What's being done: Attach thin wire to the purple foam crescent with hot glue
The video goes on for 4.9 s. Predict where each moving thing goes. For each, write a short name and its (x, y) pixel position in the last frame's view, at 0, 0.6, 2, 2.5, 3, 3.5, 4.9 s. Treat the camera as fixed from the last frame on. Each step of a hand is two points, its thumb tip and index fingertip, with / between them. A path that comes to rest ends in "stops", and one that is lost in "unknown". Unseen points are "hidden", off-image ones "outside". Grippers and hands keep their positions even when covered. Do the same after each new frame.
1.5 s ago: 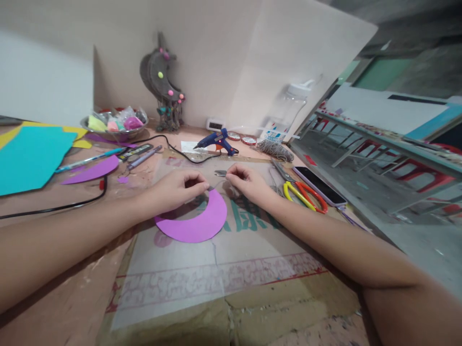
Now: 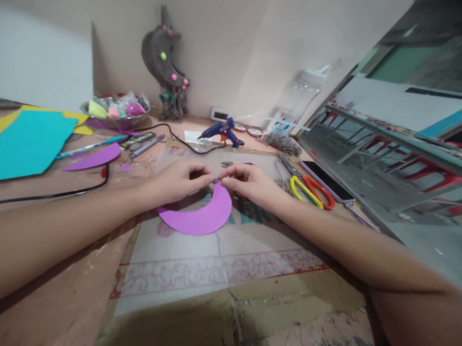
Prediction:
purple foam crescent: (206, 221) (208, 225) (213, 225) (212, 211) (213, 206) (217, 210) (215, 203)
thin gray wire strand: (217, 180) (218, 182) (218, 182) (222, 170) (220, 164) stops
left hand: (215, 178)/(212, 186) (215, 180)/(211, 187) (216, 180)/(213, 187) (212, 168)/(209, 178) (209, 164)/(215, 161) (211, 167)/(214, 168) (209, 162)/(214, 164)
right hand: (220, 181)/(219, 181) (221, 177)/(222, 181) (221, 176)/(222, 180) (234, 161)/(233, 157) (226, 170)/(230, 182) stops

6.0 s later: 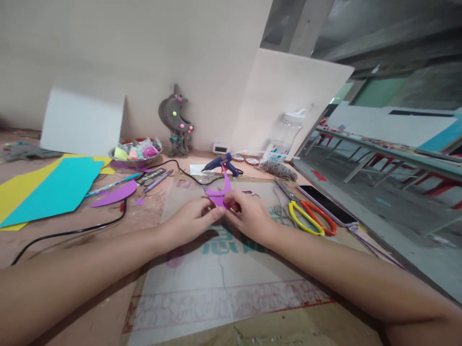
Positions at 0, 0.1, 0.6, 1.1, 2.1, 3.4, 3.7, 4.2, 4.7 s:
purple foam crescent: (222, 195) (223, 194) (220, 181) (224, 187) (233, 214) (228, 207) (226, 200) (222, 199) (221, 202)
blue hot glue gun: (222, 162) (222, 162) (222, 162) (222, 162) (222, 162) (225, 158) (245, 153) (253, 184) (241, 196)
small thread snips: (245, 192) (245, 192) (245, 192) (240, 193) (210, 179) (173, 186) stops
thin gray wire strand: (215, 196) (215, 196) (210, 182) (214, 189) (222, 210) (216, 205) (212, 199) stops
left hand: (225, 207)/(226, 216) (223, 201)/(225, 215) (200, 178)/(198, 196) (204, 181)/(200, 197) (214, 202)/(209, 215) (212, 194)/(206, 203) (209, 191)/(204, 201) (210, 195)/(206, 202) (207, 198)/(206, 203)
right hand: (225, 209)/(226, 205) (223, 208)/(223, 205) (250, 177)/(249, 182) (246, 197)/(245, 195) (219, 180)/(220, 181) (224, 167)/(228, 167) (239, 164)/(237, 166) (243, 192)/(243, 199) (234, 204)/(238, 203)

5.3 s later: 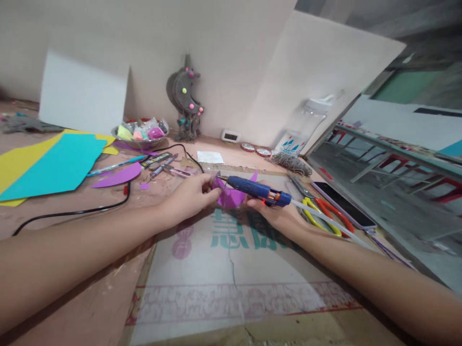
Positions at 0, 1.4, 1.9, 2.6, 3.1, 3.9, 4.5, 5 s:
purple foam crescent: (232, 198) (234, 199) (235, 200) (235, 199) (235, 199) (241, 192) (242, 189) (236, 182)
blue hot glue gun: (258, 190) (257, 191) (257, 191) (258, 192) (258, 190) (291, 152) (232, 146) (234, 148)
thin gray wire strand: (222, 193) (224, 196) (224, 196) (223, 195) (224, 195) (222, 188) (220, 180) (216, 171)
left hand: (219, 192)/(220, 196) (220, 193)/(218, 198) (220, 194)/(217, 199) (220, 193)/(217, 198) (219, 192)/(217, 198) (222, 188)/(220, 194) (224, 184)/(218, 193) (220, 181)/(217, 189)
right hand: (246, 199)/(250, 198) (245, 202)/(251, 200) (244, 199)/(251, 199) (245, 199)/(250, 199) (246, 198)/(248, 195) (283, 157)/(273, 176) (230, 153)/(234, 155) (263, 156)/(264, 155)

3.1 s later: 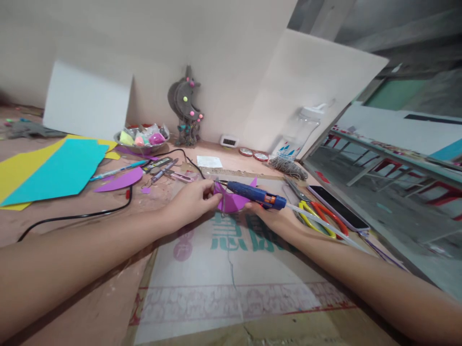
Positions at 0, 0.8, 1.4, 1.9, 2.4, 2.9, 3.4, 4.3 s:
purple foam crescent: (234, 203) (239, 196) (241, 193) (235, 187) (233, 180) (237, 195) (244, 202) (244, 207)
blue hot glue gun: (256, 194) (286, 160) (230, 152) stops
thin gray wire strand: (223, 199) (221, 192) (219, 185) (216, 176) (221, 195) (243, 171) (239, 186) (236, 181)
left hand: (219, 196)/(216, 202) (222, 192)/(220, 198) (223, 189)/(218, 197) (219, 186)/(216, 193) (218, 184)/(215, 190) (220, 183)/(210, 197) (221, 188)/(214, 199) (222, 190)/(214, 200)
right hand: (244, 202)/(246, 199) (279, 163)/(270, 180) (228, 158)/(233, 160) (260, 161)/(261, 160) (226, 211)/(228, 200) (265, 168)/(264, 174) (248, 188)/(242, 175) (269, 189)/(254, 173)

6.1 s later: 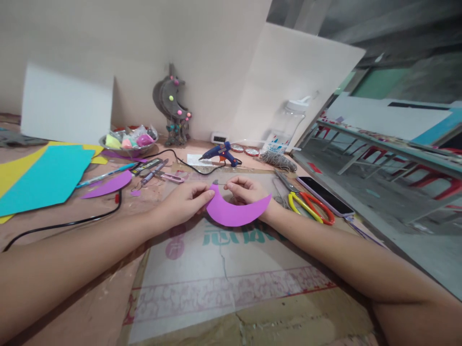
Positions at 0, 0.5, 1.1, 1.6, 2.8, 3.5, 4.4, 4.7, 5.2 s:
purple foam crescent: (237, 214) (238, 214) (241, 219) (240, 229) (240, 224) (242, 221) stops
thin gray wire strand: (221, 185) (219, 183) (221, 187) (219, 196) stops
left hand: (215, 194)/(207, 206) (218, 194)/(209, 205) (219, 196)/(211, 206) (218, 194)/(211, 203) (216, 193)/(210, 201) (217, 193)/(211, 202) (218, 199)/(215, 200) (217, 196)/(214, 198) (216, 194)/(217, 195)
right hand: (226, 184)/(228, 188) (226, 186)/(218, 176) (218, 196)/(225, 200) (215, 208)/(222, 212) (218, 198)/(221, 197) (217, 194)/(222, 195) stops

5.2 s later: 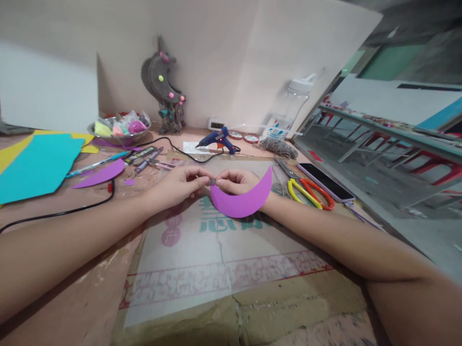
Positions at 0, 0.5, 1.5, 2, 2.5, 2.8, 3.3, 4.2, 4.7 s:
purple foam crescent: (242, 206) (241, 205) (237, 217) (232, 228) (236, 225) (240, 220) stops
small thread snips: (165, 165) (165, 165) (165, 165) (157, 162) (182, 138) (231, 148) (227, 181) (223, 185) (224, 181)
thin gray wire strand: (214, 181) (213, 182) (220, 178) (223, 183) (224, 184) (214, 182) stops
left hand: (213, 181)/(214, 183) (214, 181)/(211, 188) (214, 186)/(213, 192) (210, 192)/(214, 196) (214, 189)/(214, 194) (214, 184)/(212, 188) stops
right hand: (213, 182)/(217, 184) (212, 183)/(217, 185) (228, 169)/(223, 169) (165, 167)/(164, 164) (197, 146)/(190, 146) (236, 153)/(232, 158) (228, 185)/(223, 182) (225, 189)/(222, 186) (229, 189)/(223, 183)

